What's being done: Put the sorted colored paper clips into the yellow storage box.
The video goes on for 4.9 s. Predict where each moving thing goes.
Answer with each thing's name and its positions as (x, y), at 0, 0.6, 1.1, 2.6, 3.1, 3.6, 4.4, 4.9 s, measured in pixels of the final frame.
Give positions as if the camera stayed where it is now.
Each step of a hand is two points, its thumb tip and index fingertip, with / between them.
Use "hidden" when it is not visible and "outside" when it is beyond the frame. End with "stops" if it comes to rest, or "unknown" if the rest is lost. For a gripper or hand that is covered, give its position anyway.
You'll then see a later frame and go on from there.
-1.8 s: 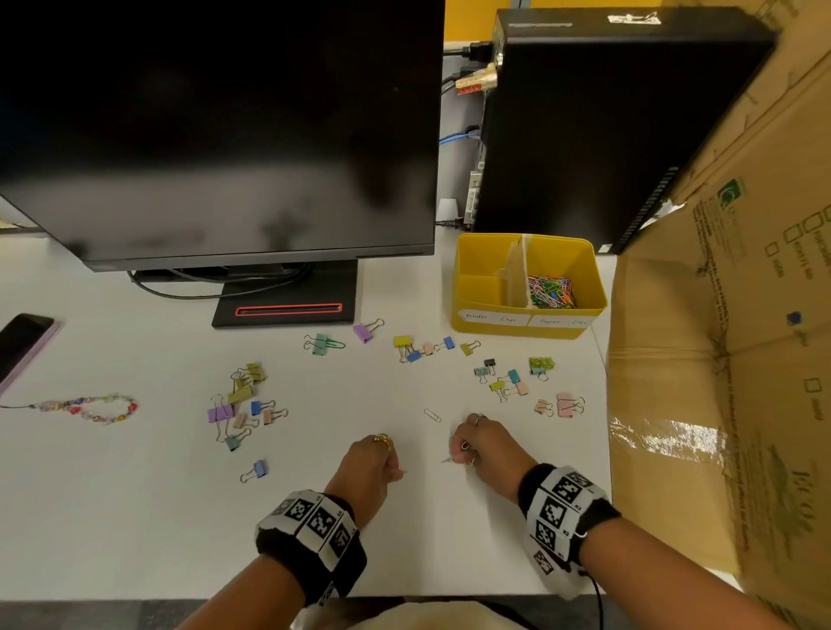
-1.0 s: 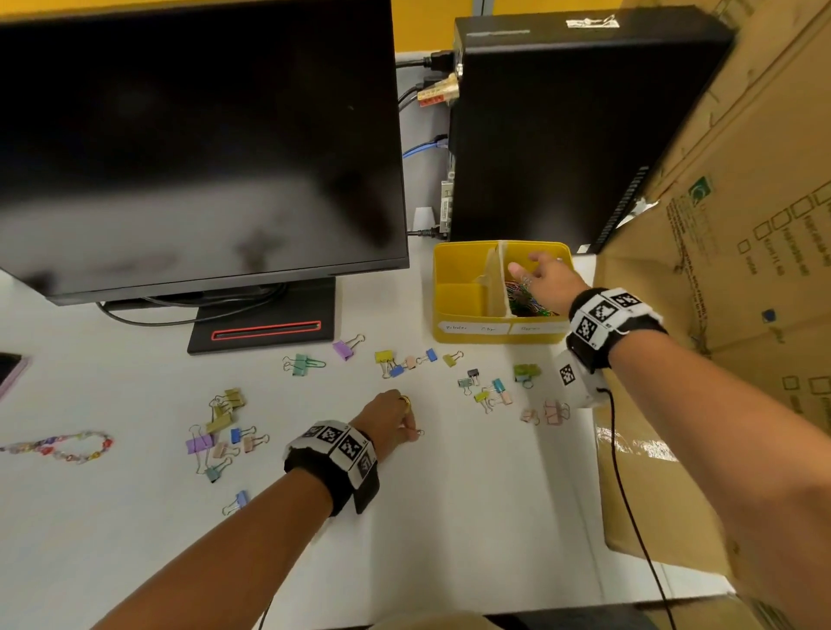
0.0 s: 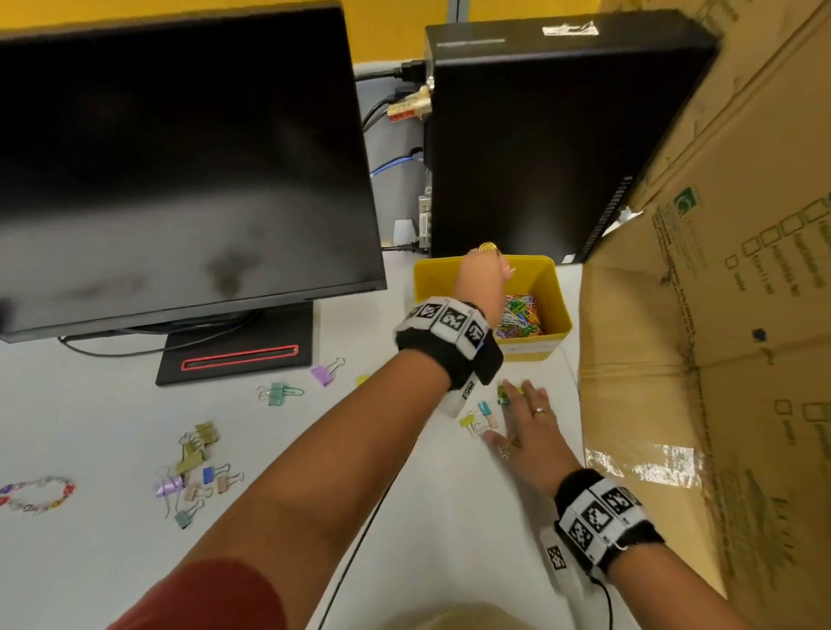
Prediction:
lilac binder clip: (169, 486) (169, 486) (169, 486) (169, 486) hidden hidden (446, 274) (447, 303)
blue binder clip: (209, 474) (209, 474) (209, 474) (209, 474) (297, 451) (358, 443) (368, 445) (379, 447)
left hand: (502, 276)/(498, 273) (459, 296)/(476, 289) (250, 415)/(269, 394) (241, 543)/(229, 513) (320, 485)/(293, 422) (360, 447)/(355, 425) (445, 276)/(449, 280) (392, 468)/(380, 401)
right hand: (487, 429)/(506, 378) (477, 402)/(474, 382) (311, 415)/(289, 388) (508, 314)/(505, 316) (437, 463)/(453, 386) (442, 451)/(440, 420) (457, 291)/(463, 278) (480, 442)/(506, 389)

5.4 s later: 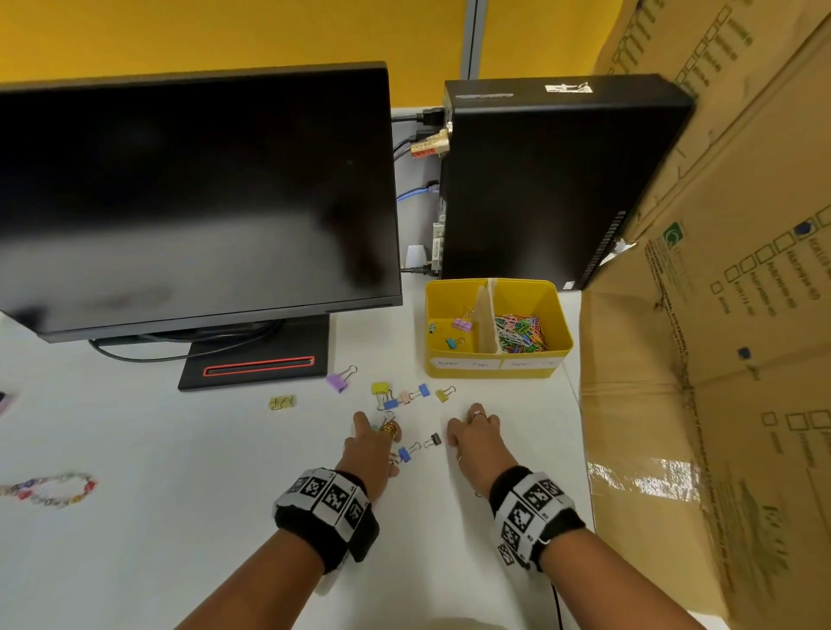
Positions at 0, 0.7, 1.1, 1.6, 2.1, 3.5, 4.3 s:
large purple binder clip: (338, 381) (338, 381) (338, 381) (338, 381) (375, 377) hidden hidden
large yellow binder clip: (380, 388) (380, 388) (380, 388) (380, 388) hidden (454, 287) hidden
small blue binder clip: (423, 390) (423, 390) (423, 390) (426, 389) (474, 426) hidden hidden
left hand: (388, 463)/(399, 445) (437, 310)/(443, 315) (422, 320)/(423, 312) (371, 404)/(335, 379) (418, 401)/(393, 367) (460, 289)/(457, 293) (393, 490)/(408, 445)
right hand: (467, 448)/(453, 438) (461, 332)/(462, 316) (464, 343)/(451, 331) (426, 424)/(402, 401) (489, 505)/(468, 411) (475, 315)/(469, 306) (483, 450)/(463, 441)

